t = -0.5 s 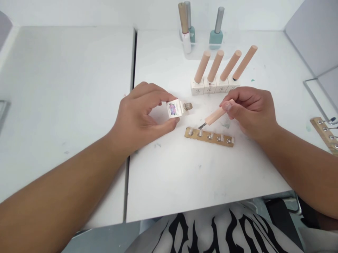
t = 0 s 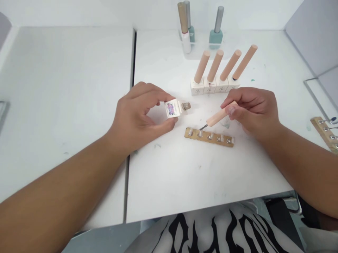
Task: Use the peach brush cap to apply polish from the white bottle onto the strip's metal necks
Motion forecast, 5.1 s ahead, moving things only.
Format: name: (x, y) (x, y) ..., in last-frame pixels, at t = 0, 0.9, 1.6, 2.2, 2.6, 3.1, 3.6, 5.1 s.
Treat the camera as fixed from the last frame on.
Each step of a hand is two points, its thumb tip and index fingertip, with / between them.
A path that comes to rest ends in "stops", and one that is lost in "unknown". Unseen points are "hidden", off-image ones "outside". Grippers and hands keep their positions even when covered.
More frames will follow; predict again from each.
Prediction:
white square polish bottle with purple label: (174, 108) (174, 108) (174, 108) (179, 110) (181, 111) (181, 111) (182, 112) (178, 108)
peach brush cap: (219, 116) (219, 118) (219, 116) (226, 98) (217, 101) (207, 104) (209, 104) (221, 93)
left hand: (176, 118)/(176, 106) (176, 118)/(175, 106) (174, 116)/(176, 106) (178, 119)/(181, 107) (179, 118)/(185, 108) (181, 116)/(184, 107) (180, 117)/(185, 108) (178, 117)/(180, 105)
right hand: (226, 106)/(225, 114) (224, 108)/(224, 116) (223, 105)/(225, 112) (238, 89)/(231, 95) (225, 96)/(219, 97) (211, 98)/(210, 102) (211, 98)/(211, 102) (231, 78)/(227, 92)

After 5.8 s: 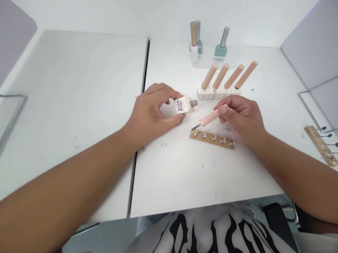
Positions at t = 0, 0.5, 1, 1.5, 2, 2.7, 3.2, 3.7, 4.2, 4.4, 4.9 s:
peach brush cap: (212, 116) (211, 120) (211, 118) (214, 116) (212, 122) (213, 122) (214, 119) (214, 118) (214, 118) (217, 113) (229, 101)
right hand: (216, 107)/(217, 114) (214, 112)/(216, 119) (215, 110)/(217, 118) (220, 108)/(220, 115) (215, 116)/(216, 123) (217, 115)/(217, 121) (218, 111)/(218, 117) (218, 109)/(218, 116) (218, 108)/(218, 114) (222, 103)/(221, 111) (240, 93)/(233, 99)

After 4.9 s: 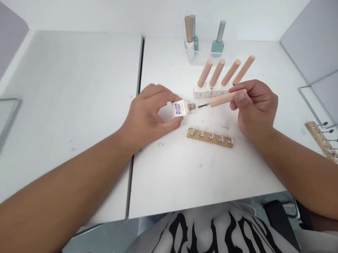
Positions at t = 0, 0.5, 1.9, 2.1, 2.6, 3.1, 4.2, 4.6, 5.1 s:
peach brush cap: (226, 98) (221, 99) (209, 105) (216, 101) (216, 108) (211, 117) (209, 121) stops
right hand: (236, 90)/(229, 96) (230, 90)/(225, 98) (215, 99)/(214, 105) (223, 93)/(220, 103) (226, 95)/(224, 106) (216, 110)/(217, 117) (212, 114)/(213, 121) (214, 115)/(217, 122) (214, 113)/(218, 121)

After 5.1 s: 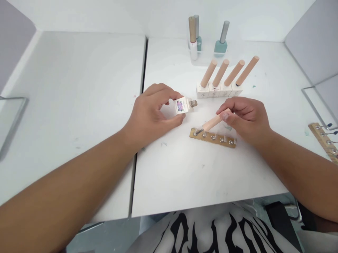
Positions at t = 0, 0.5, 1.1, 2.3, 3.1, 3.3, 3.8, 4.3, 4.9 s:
white square polish bottle with purple label: (183, 105) (183, 105) (183, 105) (189, 111) (184, 107) stops
peach brush cap: (215, 121) (217, 115) (223, 108) (216, 104) (221, 114) (222, 118) (222, 116) (222, 116) (223, 120)
right hand: (218, 114)/(221, 121) (222, 106)/(223, 114) (231, 99)/(228, 108) (218, 99)/(218, 106) (226, 102)/(230, 113) (225, 106)/(230, 116) (225, 105)/(232, 115) (225, 105)/(232, 115) (225, 110)/(231, 118)

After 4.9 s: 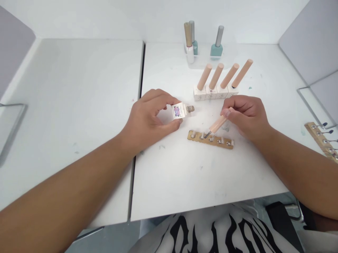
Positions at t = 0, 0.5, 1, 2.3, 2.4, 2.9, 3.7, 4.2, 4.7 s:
white square polish bottle with purple label: (180, 110) (181, 110) (184, 114) (186, 113) (186, 113) (186, 115) (179, 110) stops
peach brush cap: (220, 122) (222, 116) (225, 102) (209, 107) (209, 107) (209, 111) (222, 107) (215, 116) (213, 122)
right hand: (221, 112)/(228, 120) (225, 105)/(231, 114) (235, 91)/(234, 103) (214, 102)/(214, 109) (214, 102)/(216, 109) (211, 108)/(217, 113) (227, 97)/(231, 107) (220, 111)/(219, 115) (216, 121)/(218, 123)

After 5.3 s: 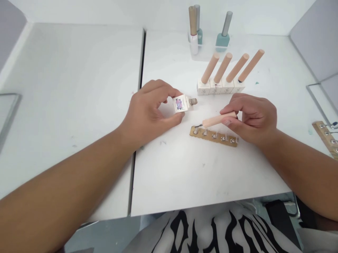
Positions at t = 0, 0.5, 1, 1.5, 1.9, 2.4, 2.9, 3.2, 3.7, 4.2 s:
white square polish bottle with purple label: (182, 103) (182, 103) (181, 103) (182, 103) (181, 103) (183, 104) (185, 106) (188, 108) (190, 110) (186, 107)
peach brush cap: (217, 119) (220, 117) (221, 120) (222, 122) (221, 123) (231, 106) (227, 101) (218, 103) (218, 104) (229, 104)
left hand: (180, 112)/(183, 103) (180, 111)/(184, 102) (179, 112)/(183, 102) (180, 112)/(184, 102) (178, 112)/(183, 102) (181, 113)/(186, 104) (184, 113)/(189, 104) (187, 116)/(190, 106) (189, 117)/(192, 108) (186, 116)/(188, 104)
right hand: (222, 118)/(224, 119) (225, 115)/(226, 119) (225, 119)/(229, 121) (226, 121)/(229, 125) (224, 123)/(228, 124) (237, 106)/(237, 106) (235, 98)/(233, 101) (223, 100)/(224, 104) (220, 102)/(223, 106) (238, 100)/(237, 106)

